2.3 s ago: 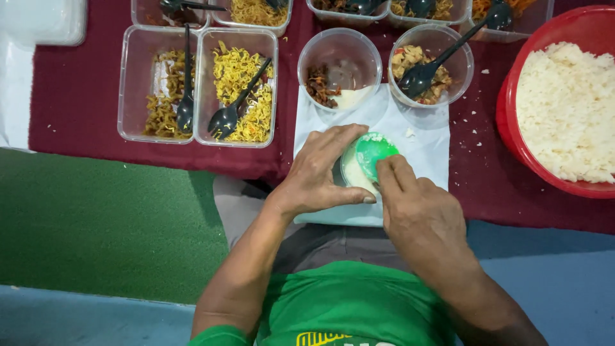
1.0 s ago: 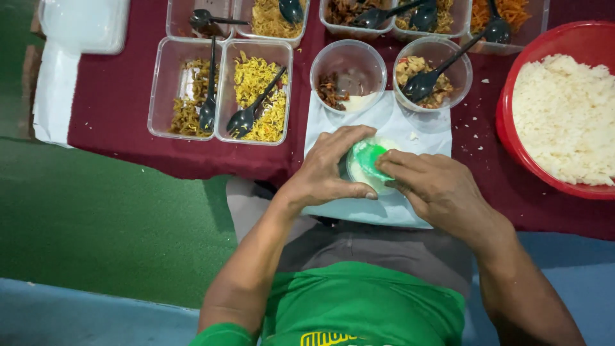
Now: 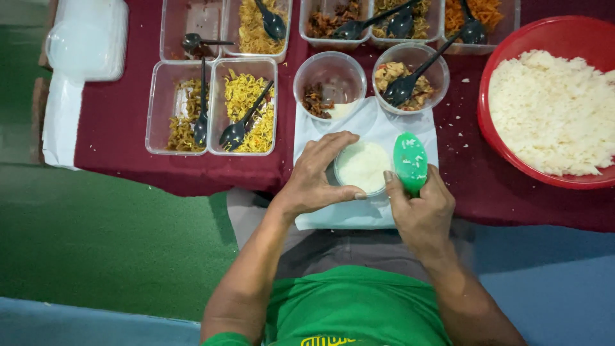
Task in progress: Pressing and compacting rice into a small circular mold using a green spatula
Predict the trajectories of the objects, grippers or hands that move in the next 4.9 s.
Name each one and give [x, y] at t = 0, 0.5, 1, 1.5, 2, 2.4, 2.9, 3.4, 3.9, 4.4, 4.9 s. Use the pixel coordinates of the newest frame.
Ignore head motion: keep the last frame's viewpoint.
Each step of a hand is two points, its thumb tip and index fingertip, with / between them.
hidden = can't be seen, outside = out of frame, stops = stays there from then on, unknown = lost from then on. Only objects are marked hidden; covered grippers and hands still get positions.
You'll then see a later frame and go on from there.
green plastic rice spatula: [411, 167] [399, 140] [407, 138] [373, 165] [366, 158] [361, 158] [360, 158] [359, 161] [358, 162] [400, 146] [363, 165]
right hand: [389, 171]/[404, 170] [389, 154]/[400, 155] [394, 152]/[403, 135] [367, 184]/[374, 164] [375, 178]/[375, 164] [380, 185]/[373, 163] [382, 182]/[373, 163] [380, 179]/[366, 164] [376, 179]/[362, 164] [390, 166]/[394, 142] [386, 175]/[373, 166]

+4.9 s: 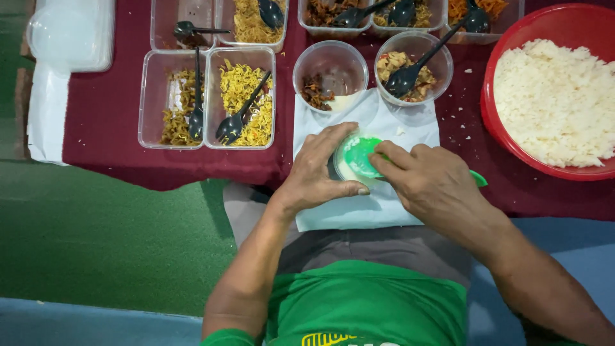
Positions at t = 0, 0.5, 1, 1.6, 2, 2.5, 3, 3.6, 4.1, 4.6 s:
green plastic rice spatula: [364, 157] [358, 157] [384, 145] [420, 140] [415, 155] [367, 154] [363, 149] [362, 149] [376, 141] [414, 140]
small clear round rice mold: [360, 161] [358, 158] [362, 158] [370, 156] [369, 155] [364, 156] [363, 156] [364, 154] [366, 157] [373, 151]
left hand: [367, 195]/[354, 126] [367, 193]/[355, 125] [368, 190]/[353, 120] [368, 191]/[353, 124] [364, 186]/[351, 124] [368, 191]/[351, 124] [367, 190]/[350, 121] [366, 188]/[350, 121] [367, 188]/[351, 123] [364, 175]/[349, 122]
right hand: [387, 167]/[375, 158] [393, 165]/[364, 157] [379, 154]/[380, 136] [403, 157]/[416, 163] [404, 163]/[417, 147] [379, 170]/[375, 159] [390, 165]/[378, 152] [391, 161]/[374, 152] [386, 159]/[377, 144] [405, 156]/[411, 159]

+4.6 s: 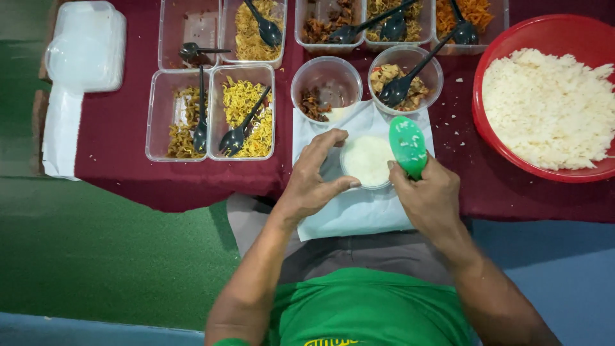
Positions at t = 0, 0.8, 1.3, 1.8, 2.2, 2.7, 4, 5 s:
green plastic rice spatula: [408, 149] [376, 153] [368, 152] [367, 154] [367, 152] [369, 151] [389, 153] [364, 153]
left hand: [360, 183]/[344, 133] [367, 195]/[348, 134] [365, 191]/[349, 134] [366, 189]/[349, 133] stops
right hand: [401, 165]/[407, 168] [388, 170]/[385, 157] [393, 166]/[385, 161] [403, 170]/[389, 163] [402, 170]/[382, 156] [387, 167]/[374, 152] [387, 170]/[389, 153] [396, 170]/[380, 157]

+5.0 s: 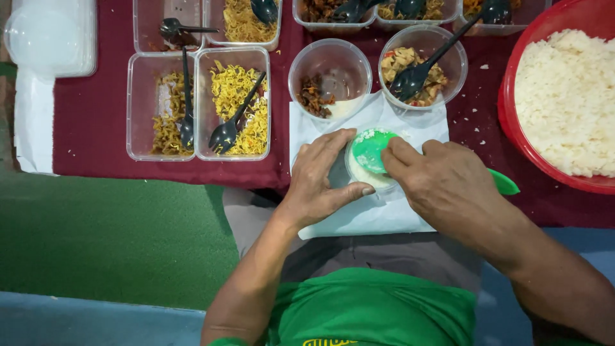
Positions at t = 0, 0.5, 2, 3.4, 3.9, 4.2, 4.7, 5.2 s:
green plastic rice spatula: [373, 152] [372, 152] [412, 174] [371, 152] [368, 154] [386, 149] [422, 140] [412, 169]
left hand: [373, 192]/[354, 132] [373, 191]/[357, 130] [368, 180]/[351, 128] [372, 193]/[353, 132] [371, 194]/[353, 132] [375, 192]/[355, 131] [376, 199]/[353, 129] [366, 185]/[355, 134]
right hand: [409, 172]/[390, 158] [411, 159]/[386, 155] [398, 188]/[408, 180] [400, 176]/[397, 174] [392, 176]/[375, 158] [384, 164]/[384, 144] [412, 152]/[423, 135] [399, 184]/[418, 160]

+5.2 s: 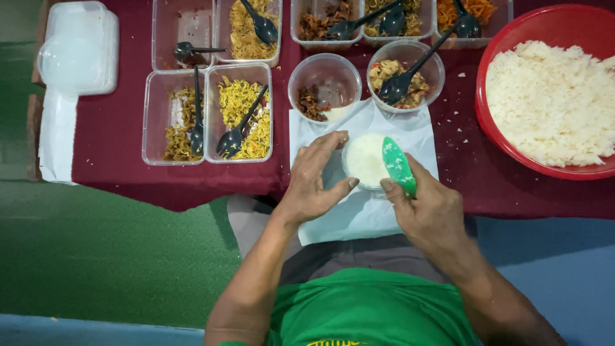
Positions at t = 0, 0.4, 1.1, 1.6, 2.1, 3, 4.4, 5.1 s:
green plastic rice spatula: [399, 167] [388, 155] [367, 154] [367, 156] [365, 156] [403, 142] [428, 153] [367, 173]
left hand: [358, 182]/[345, 136] [367, 194]/[345, 134] [363, 188]/[347, 137] [362, 190]/[348, 139] [364, 188]/[348, 137] [365, 190]/[347, 134] [370, 204]/[347, 132] [366, 200]/[351, 137]
right hand: [388, 182]/[404, 160] [385, 174]/[386, 160] [389, 171]/[381, 159] [395, 176]/[378, 159] [397, 170]/[373, 156] [396, 149]/[397, 129] [418, 165]/[423, 175] [384, 193]/[373, 176]

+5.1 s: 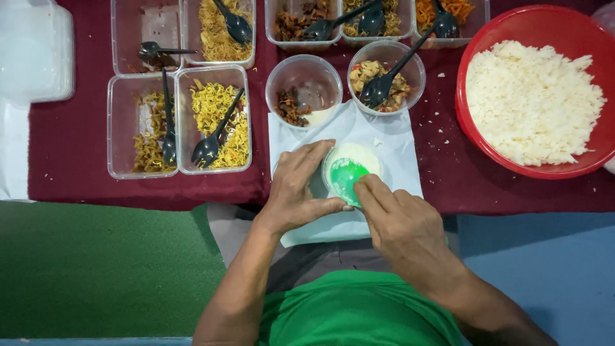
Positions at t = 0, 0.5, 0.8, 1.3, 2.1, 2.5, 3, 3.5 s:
green plastic rice spatula: [350, 181] [353, 166] [351, 162] [348, 162] [347, 164] [355, 155] [388, 133] [404, 155]
right hand: [368, 201]/[357, 184] [377, 194]/[366, 177] [376, 193]/[366, 173] [380, 193]/[367, 181] [390, 173]/[358, 166] [374, 176]/[353, 163] [386, 153]/[387, 148] [386, 177]/[394, 183]

